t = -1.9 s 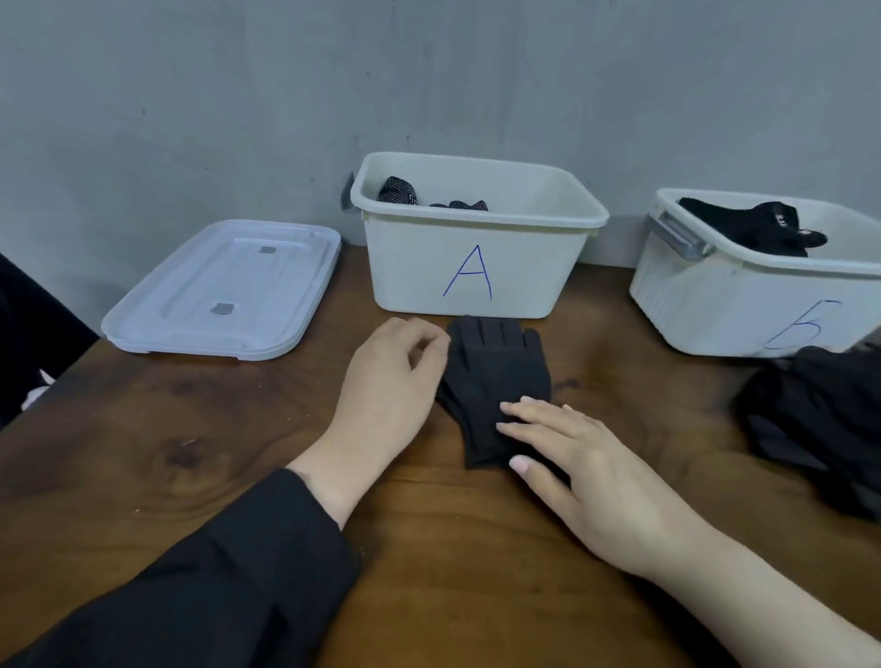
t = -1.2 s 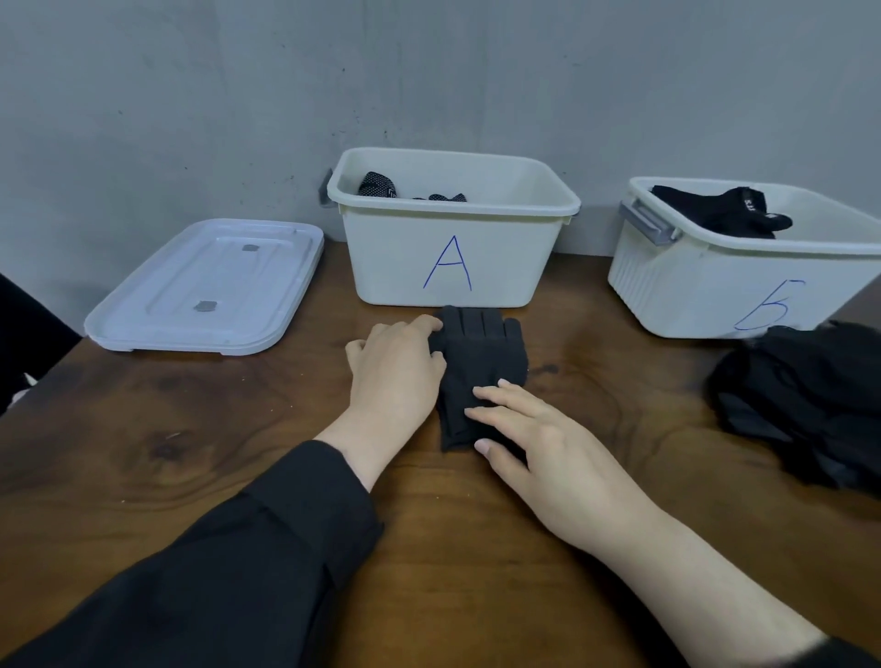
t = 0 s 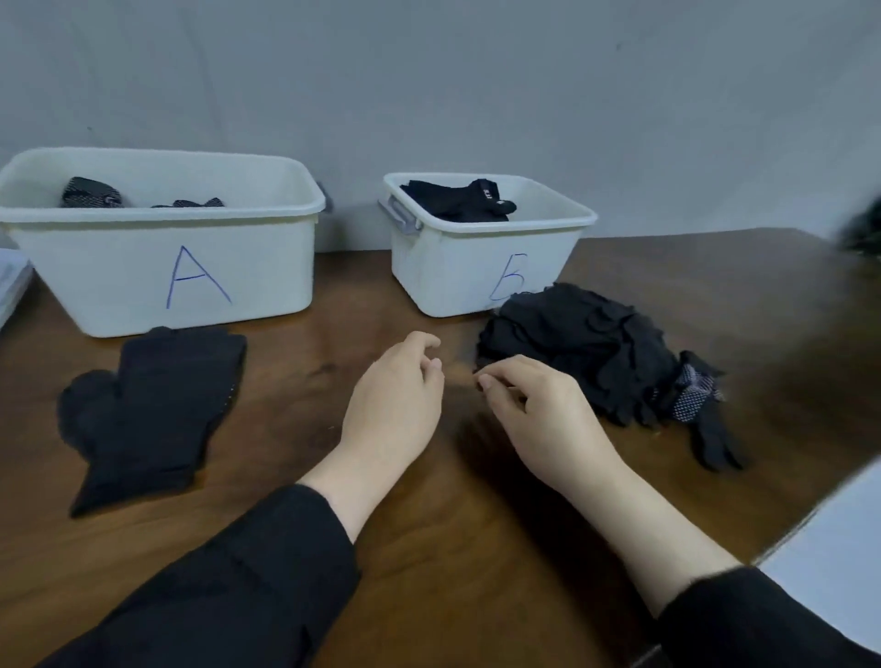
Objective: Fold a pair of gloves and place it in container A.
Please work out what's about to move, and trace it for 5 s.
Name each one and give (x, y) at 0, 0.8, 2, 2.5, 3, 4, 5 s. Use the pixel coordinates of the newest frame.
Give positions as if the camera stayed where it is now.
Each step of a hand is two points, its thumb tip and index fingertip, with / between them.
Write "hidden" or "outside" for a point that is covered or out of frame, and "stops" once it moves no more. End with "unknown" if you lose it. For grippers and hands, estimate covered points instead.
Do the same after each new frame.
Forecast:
black dotted work glove: (702, 406) (701, 409) (498, 331) (352, 235) (323, 369) (337, 372) (334, 374)
left hand: (431, 352)/(436, 332) (525, 376)/(536, 362) (453, 362)/(443, 321) (226, 339)/(231, 317) (172, 415)/(163, 422) (200, 443)/(205, 448) (278, 366)/(302, 362)
right hand: (485, 378)/(476, 383) (697, 380)/(701, 362) (515, 234)/(480, 218) (407, 173)/(385, 160) (315, 427)/(312, 393) (314, 441)/(304, 409) (434, 257)/(426, 264)

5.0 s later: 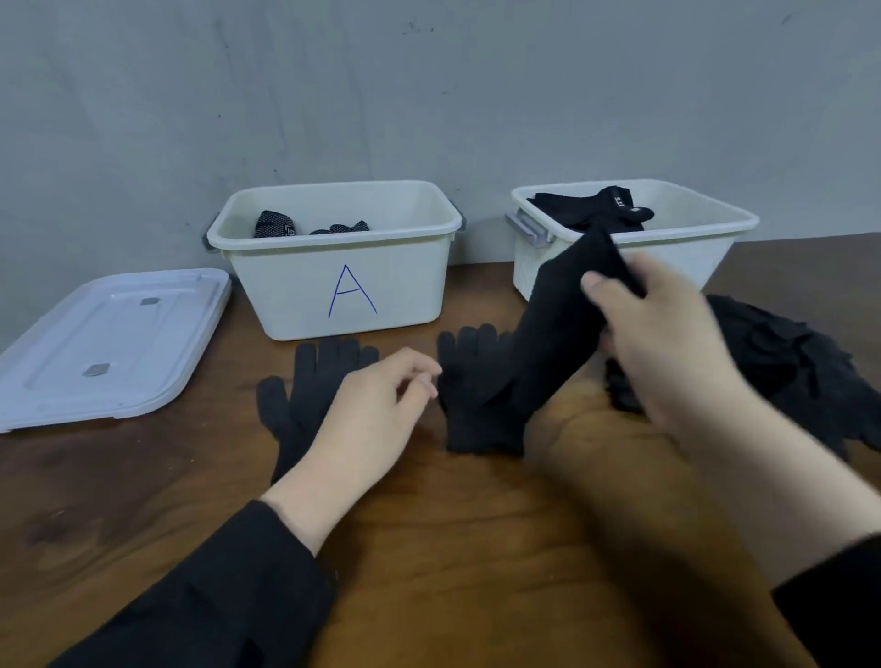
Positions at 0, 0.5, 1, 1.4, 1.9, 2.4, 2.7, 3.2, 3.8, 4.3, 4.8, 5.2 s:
black dotted work glove: (562, 320) (553, 312) (473, 380) (482, 384) (489, 382) (484, 372) (479, 356) (477, 358) (479, 366) (482, 353) (475, 354) (474, 356)
left hand: (427, 373)/(446, 370) (464, 402)/(477, 392) (413, 374)/(430, 368) (464, 405)/(463, 392) (497, 431)/(490, 414) (476, 402)/(484, 399) (475, 396)/(475, 362) (455, 403)/(475, 384) (471, 392)/(479, 389) (465, 368)/(464, 346) (451, 368)/(459, 357) (467, 387)/(469, 348)
right hand: (583, 272)/(573, 280) (563, 238)/(554, 246) (502, 420)/(489, 414) (506, 448)/(493, 430) (522, 430)/(517, 427) (516, 412)/(514, 404) (516, 398)/(516, 366) (511, 419)/(497, 392) (511, 400)/(502, 397) (502, 369)/(499, 343) (497, 379)/(490, 377) (495, 383)/(482, 352)

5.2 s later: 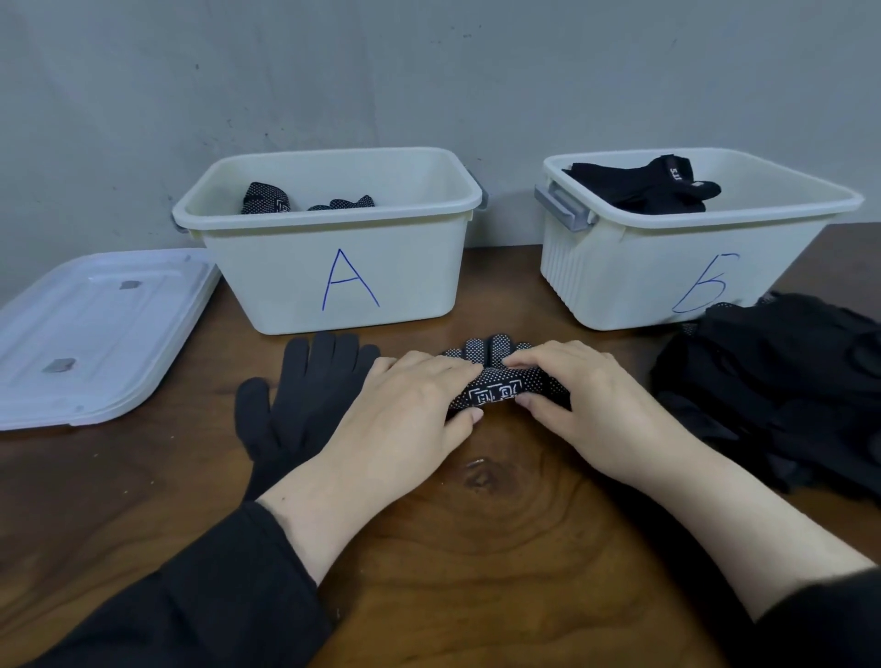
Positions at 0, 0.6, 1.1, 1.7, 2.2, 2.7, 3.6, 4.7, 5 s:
black dotted work glove: (496, 386) (500, 400) (508, 400) (518, 406) (422, 119) (316, 209) (312, 199) stops
black dotted work glove: (491, 364) (500, 400) (508, 400) (518, 406) (422, 119) (316, 209) (312, 199) stops
left hand: (482, 402)/(485, 353) (469, 373)/(472, 346) (466, 379)/(480, 349) (454, 357)/(456, 327) (227, 241)/(224, 203) (227, 245)/(231, 206) (536, 330)/(547, 291) (657, 398)/(663, 374) (652, 395)/(658, 370)
right hand: (516, 398)/(501, 359) (527, 382)/(505, 377) (507, 375)/(499, 378) (502, 397)/(483, 387) (410, 106)/(418, 121) (317, 210)/(334, 211) (573, 418)/(556, 391) (746, 360)/(769, 318) (765, 334)/(766, 335)

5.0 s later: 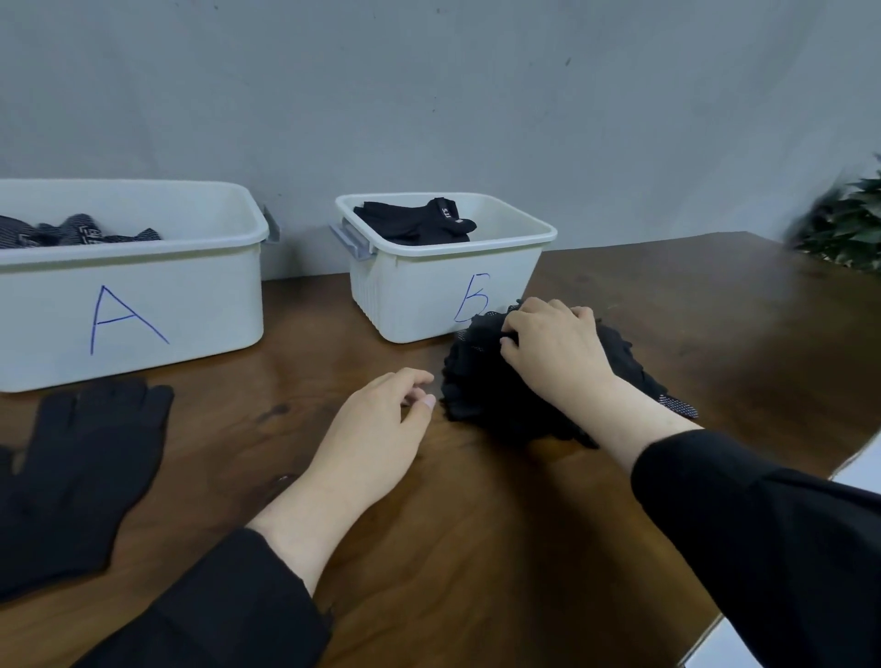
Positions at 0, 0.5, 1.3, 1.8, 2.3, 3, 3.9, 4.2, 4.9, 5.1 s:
black dotted work glove: (502, 337) (578, 240) (425, 385) (304, 325) (113, 277) (156, 445) (95, 461) stops
black dotted work glove: hidden hidden hidden hidden hidden hidden (570, 338) (576, 336) (605, 282) (597, 292)
left hand: (426, 388)/(432, 368) (424, 384)/(430, 361) (334, 356)/(336, 398) (88, 373)/(107, 378) outside (65, 435)/(61, 481) (449, 399)/(453, 375) (446, 396)/(450, 374) (435, 391)/(438, 369) (436, 388)/(442, 372)
right hand: (507, 331)/(511, 331) (606, 215)/(587, 220) (389, 303)/(363, 323) (237, 252)/(243, 277) outside (154, 502)/(145, 478) (614, 324)/(580, 305) (597, 341)/(563, 325) (639, 219)/(632, 235) (613, 193)/(605, 212)

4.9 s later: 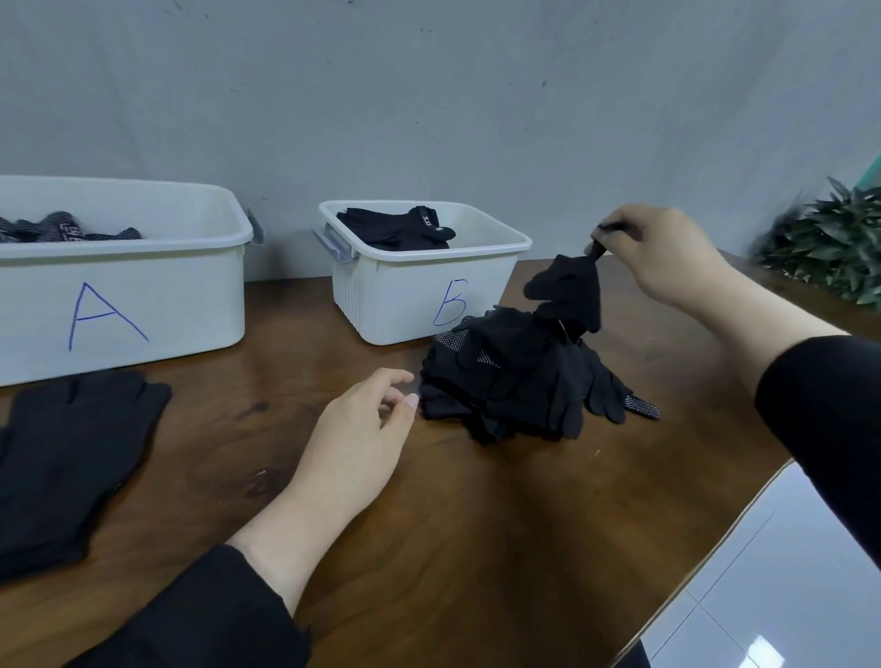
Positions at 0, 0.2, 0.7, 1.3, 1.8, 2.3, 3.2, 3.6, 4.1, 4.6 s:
black dotted work glove: (72, 461) (72, 461) (72, 461) (72, 461) (72, 461) (100, 450) (141, 401) (313, 402) (348, 313) (295, 279)
black dotted work glove: (571, 289) (563, 298) (391, 377) (275, 424) (265, 427) (263, 417) (276, 440) stops
left hand: (411, 389)/(414, 368) (411, 387)/(418, 372) (361, 371)/(373, 352) (210, 416)/(237, 408) (208, 435)/(221, 432) (63, 559)/(62, 532) (93, 357)/(101, 377) (185, 381)/(226, 362) (149, 413)/(183, 396) (142, 409)/(177, 391)
right hand: (602, 232)/(597, 247) (578, 208)/(571, 225) (407, 290)/(393, 307) (269, 507)/(276, 463) (262, 486)/(261, 470) (191, 517)/(194, 445) (234, 435)/(227, 410) (319, 386)/(291, 381) (318, 271)/(301, 276) (287, 260)/(267, 260)

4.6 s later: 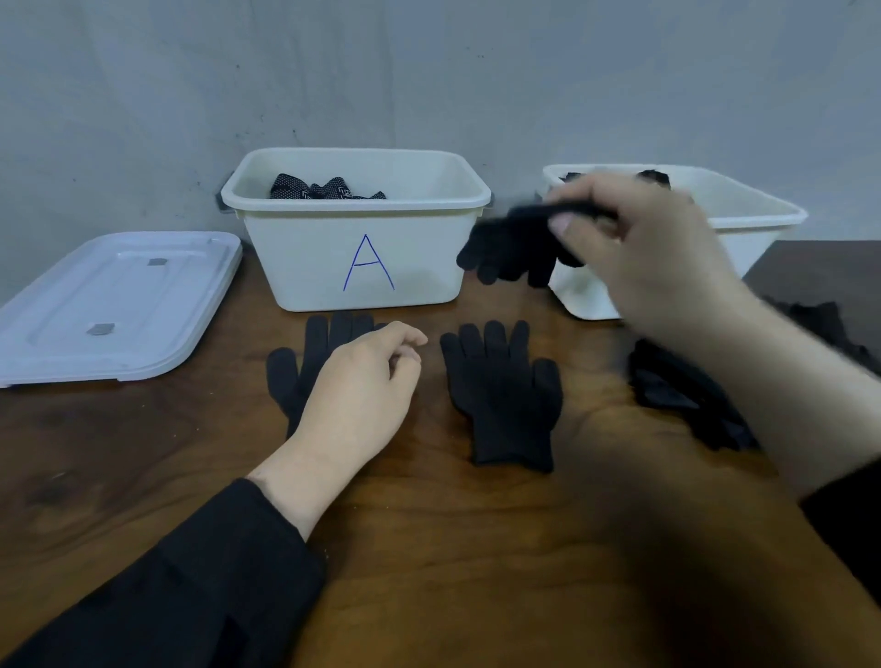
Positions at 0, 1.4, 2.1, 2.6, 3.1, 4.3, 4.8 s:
black dotted work glove: (523, 242) (504, 383) (501, 388) (499, 383) (493, 360) (494, 368) (497, 355)
black dotted work glove: (502, 395) hidden hidden (519, 432) (504, 399) (501, 403) (501, 382)
left hand: (404, 345)/(426, 334) (516, 461)/(516, 429) (512, 457)/(496, 457) (499, 428)/(506, 432) (490, 400)/(497, 354) (484, 403)/(494, 393) (482, 371)/(482, 345)
right hand: (561, 218)/(542, 218) (540, 446)/(536, 445) (532, 466)/(527, 451) (536, 457)/(527, 422) (533, 405)/(533, 364) (531, 412)/(514, 399) (526, 378)/(524, 351)

